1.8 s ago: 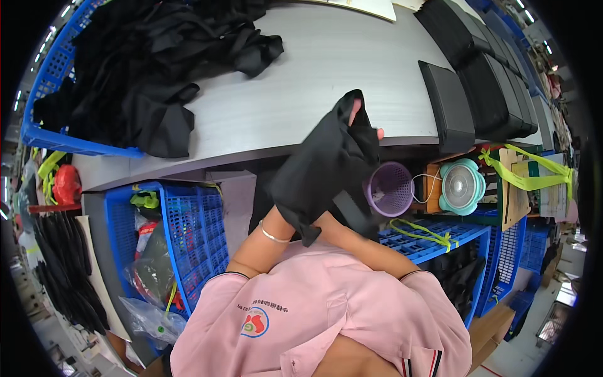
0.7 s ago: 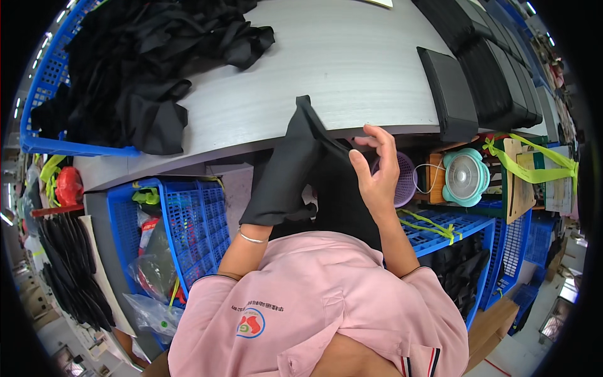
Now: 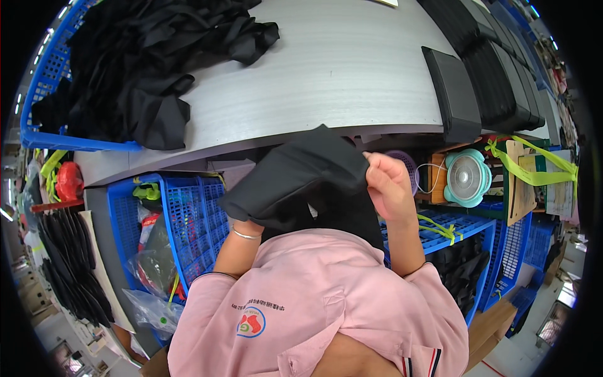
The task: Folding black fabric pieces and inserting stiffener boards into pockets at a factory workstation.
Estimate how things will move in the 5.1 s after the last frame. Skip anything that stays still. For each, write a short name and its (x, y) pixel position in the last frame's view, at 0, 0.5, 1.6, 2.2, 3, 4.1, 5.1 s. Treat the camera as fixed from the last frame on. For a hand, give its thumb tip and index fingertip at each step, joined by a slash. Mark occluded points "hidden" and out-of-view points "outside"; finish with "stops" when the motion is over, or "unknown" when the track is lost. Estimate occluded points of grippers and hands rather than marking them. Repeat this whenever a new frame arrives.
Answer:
black fabric bag with straps: (297, 177) (301, 154) (338, 77) (341, 73) (336, 71) (342, 70) (342, 70)
black stiffener board: (455, 92) (455, 92) (455, 92) (455, 92) (455, 92) (458, 89) (306, 149)
left hand: (303, 185)/(311, 162) (314, 168)/(319, 148) (320, 124)/(324, 114) (317, 104)/(315, 84) (293, 99)/(298, 85) (345, 150)/(343, 125) (314, 153)/(320, 138)
right hand: (366, 164)/(370, 177) (373, 141)/(383, 109) (391, 62)/(391, 52) (354, 110)/(343, 103) (339, 103)/(343, 101) (459, 103)/(460, 104) (354, 192)/(354, 188)

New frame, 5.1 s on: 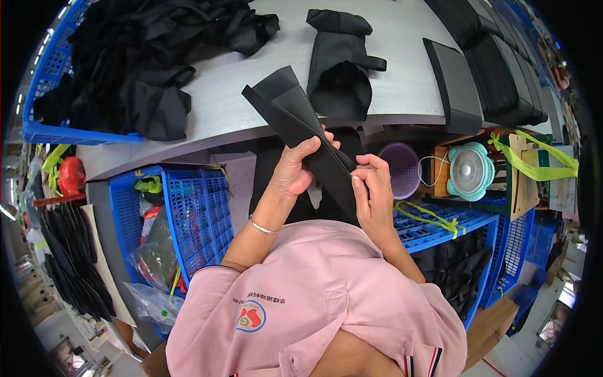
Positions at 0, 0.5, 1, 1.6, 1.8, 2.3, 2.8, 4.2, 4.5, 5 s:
black fabric bag with straps: (339, 64) (339, 64) (361, 58) (389, 86) (389, 91) (382, 98) (382, 93) (372, 85) (361, 86) (374, 103)
black stiffener board: (306, 137) (356, 141) (364, 150) (376, 156) (377, 163) (374, 164) hidden hidden hidden hidden
left hand: (315, 140)/(321, 127) (329, 126)/(317, 108) (349, 120)/(369, 109) (359, 152)/(361, 111) (354, 144)/(361, 106) (359, 150)/(376, 123) (350, 153)/(365, 122) (345, 145)/(338, 132) (318, 113)/(323, 98) (376, 107)/(381, 87)
right hand: (355, 180)/(355, 176) (366, 176)/(368, 160) (367, 138)/(369, 127) (392, 116)/(382, 105) (393, 120)/(381, 108) (393, 126)/(381, 114) (387, 119)/(378, 108) (337, 123)/(342, 112) (349, 124)/(348, 113) (346, 145)/(353, 147)

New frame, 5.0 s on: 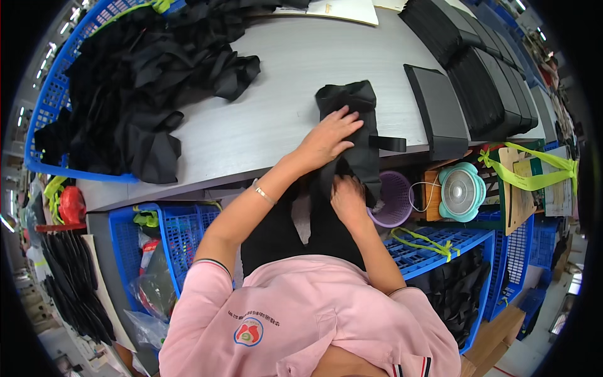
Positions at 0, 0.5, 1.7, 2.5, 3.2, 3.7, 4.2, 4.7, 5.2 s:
black fabric bag with straps: (353, 141) (360, 138) (340, 213) (371, 242) hidden hidden hidden hidden hidden
crumpled black fabric bag: (233, 76) (233, 76) (233, 76) (233, 76) (233, 76) (225, 76) (300, 126) (318, 139) (371, 155)
left hand: (354, 145)/(360, 124) (362, 119)/(352, 91) (325, 218)/(327, 203) (345, 266)/(352, 253) (311, 203)/(314, 196) (245, 107)/(240, 97) (305, 167)/(300, 162) (320, 140)/(317, 136) (360, 211)/(361, 208)
right hand: (329, 183)/(336, 184) (334, 188)/(337, 181) (367, 210)/(369, 209) (395, 238)/(392, 236) (472, 261)/(480, 261) (350, 226)/(351, 210) (323, 163)/(319, 142) (313, 186)/(319, 184) (336, 183)/(341, 174)

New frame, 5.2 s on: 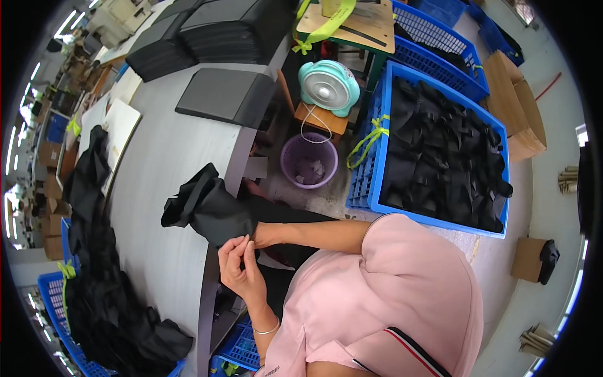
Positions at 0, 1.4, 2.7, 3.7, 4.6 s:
crumpled black fabric bag: (211, 207) (252, 198) (163, 254) (152, 281) (152, 281)
black fabric bag with straps: hidden hidden (377, 96) (247, 233) (203, 219)
left hand: (248, 244)/(247, 241) (254, 240)/(252, 234) (153, 271)/(144, 272) (242, 250)/(243, 239) (206, 216)/(194, 199)
right hand: (235, 235)/(230, 228) (239, 221)/(237, 210) (360, 130)/(371, 109) (255, 209)/(249, 206) (242, 212)/(238, 202)

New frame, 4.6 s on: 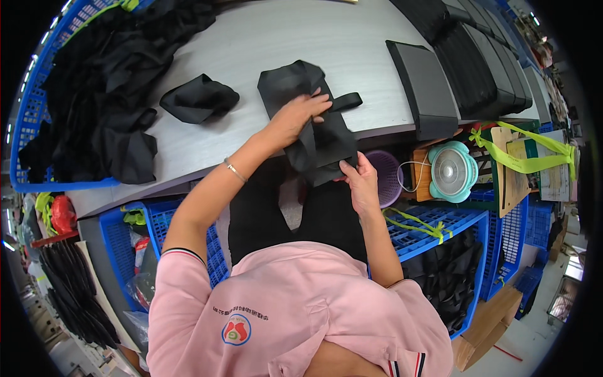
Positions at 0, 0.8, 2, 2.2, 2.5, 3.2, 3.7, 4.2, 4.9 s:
black fabric bag with straps: (309, 123) (310, 131) (329, 169) (320, 177) (314, 188) (311, 191) (327, 196) (331, 201) (328, 197)
left hand: (315, 125)/(329, 105) (326, 147)/(334, 107) (293, 146)/(262, 117) (289, 173)/(286, 153) (280, 181)/(293, 172) (275, 178)/(290, 173) (310, 196)/(310, 172) (313, 197)/(316, 177) (300, 148)/(303, 142)
right hand: (342, 163)/(343, 150) (357, 171)/(355, 156) (347, 200)/(341, 191) (341, 213)/(334, 205) (337, 225)/(331, 219) (363, 194)/(361, 177) (353, 194)/(351, 186) (355, 202)/(355, 193) (386, 187)/(387, 167)

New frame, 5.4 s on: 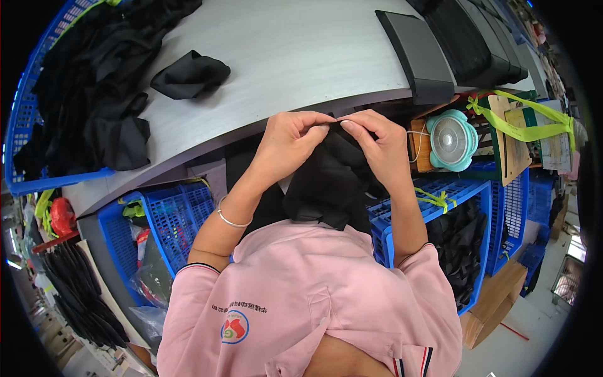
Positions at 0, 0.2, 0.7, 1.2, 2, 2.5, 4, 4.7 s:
black fabric bag with straps: (330, 174) (329, 175) (330, 177) (333, 173) (332, 168) (329, 168) (345, 173) (341, 176)
left hand: (324, 127)/(330, 124) (319, 129)/(325, 128) (320, 129)/(328, 130) (328, 125)/(327, 127) (308, 119)/(309, 120) (303, 118)/(302, 120) (300, 166)/(297, 162) (289, 162)/(291, 162)
right hand: (347, 126)/(348, 120) (345, 127)/(348, 125) (342, 132)/(347, 130) (347, 130)/(354, 126) (360, 132)/(363, 132) (358, 129)/(363, 129) (394, 139)/(388, 140) (398, 145)/(395, 144)

